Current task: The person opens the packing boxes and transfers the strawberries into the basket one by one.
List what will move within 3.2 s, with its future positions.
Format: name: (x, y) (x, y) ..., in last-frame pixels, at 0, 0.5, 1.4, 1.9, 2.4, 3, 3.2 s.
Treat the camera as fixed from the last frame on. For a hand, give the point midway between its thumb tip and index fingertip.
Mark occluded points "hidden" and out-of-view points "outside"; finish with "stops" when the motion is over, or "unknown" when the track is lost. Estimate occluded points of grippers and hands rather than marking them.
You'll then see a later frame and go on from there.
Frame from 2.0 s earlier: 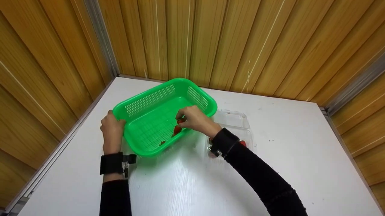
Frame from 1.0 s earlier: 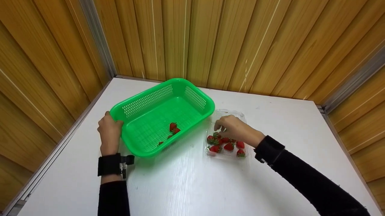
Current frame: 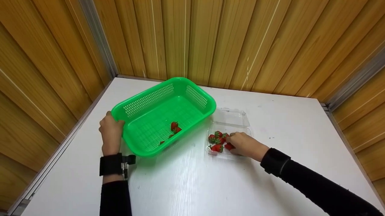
red strawberry: (229, 146) (230, 147) (237, 136) (239, 132) (232, 128) (200, 119) (188, 118)
right hand: (234, 151) (235, 152) (241, 142) (241, 138) (234, 134) (203, 124) (193, 122)

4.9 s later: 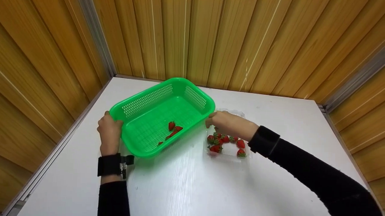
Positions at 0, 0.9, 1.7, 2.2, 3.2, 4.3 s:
red strawberry: (226, 139) (226, 139) (225, 138) (226, 138) (229, 137) (227, 129)
right hand: (215, 133) (229, 141) (228, 143) (228, 143) (229, 142) (227, 133)

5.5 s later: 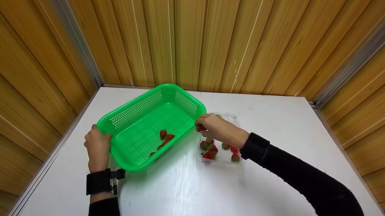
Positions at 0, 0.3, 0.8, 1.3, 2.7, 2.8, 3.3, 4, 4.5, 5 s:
red strawberry: (200, 128) (190, 124) (180, 125) (174, 128) (167, 136) stops
right hand: (202, 133) (193, 128) (182, 128) (179, 133) (209, 139) (214, 143) (218, 151) (217, 152) (220, 151) (220, 150)

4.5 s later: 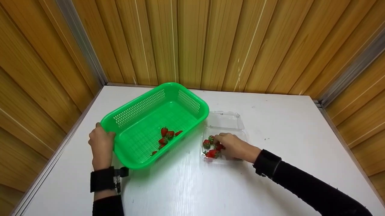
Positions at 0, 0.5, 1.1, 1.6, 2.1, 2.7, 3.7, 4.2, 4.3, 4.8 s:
red strawberry: (219, 146) (222, 145) (223, 136) (221, 132) (212, 130) (201, 127) (179, 128) stops
right hand: (222, 150) (223, 149) (226, 141) (224, 137) (215, 135) (203, 131) (182, 131) (179, 132) stops

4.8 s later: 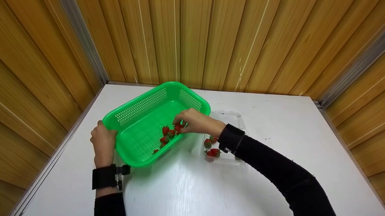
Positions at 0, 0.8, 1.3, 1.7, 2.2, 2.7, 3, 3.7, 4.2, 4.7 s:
red strawberry: (179, 127) (175, 135) stops
red strawberry: (215, 152) (215, 152) (215, 152) (214, 151) (214, 151) (214, 151) (214, 151) (216, 148) (216, 145) (213, 138)
right hand: (181, 130) (209, 138) (219, 150) (217, 155) (217, 157) (217, 158) (217, 158) (220, 153) (219, 151) (215, 144)

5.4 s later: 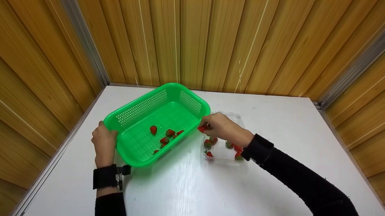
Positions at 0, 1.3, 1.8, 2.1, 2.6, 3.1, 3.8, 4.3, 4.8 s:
red strawberry: (203, 128) (182, 126) (179, 127) (179, 127) (181, 130) stops
right hand: (206, 133) (185, 131) (181, 131) (181, 130) (187, 129) (216, 144) (238, 158) (236, 156) (240, 157)

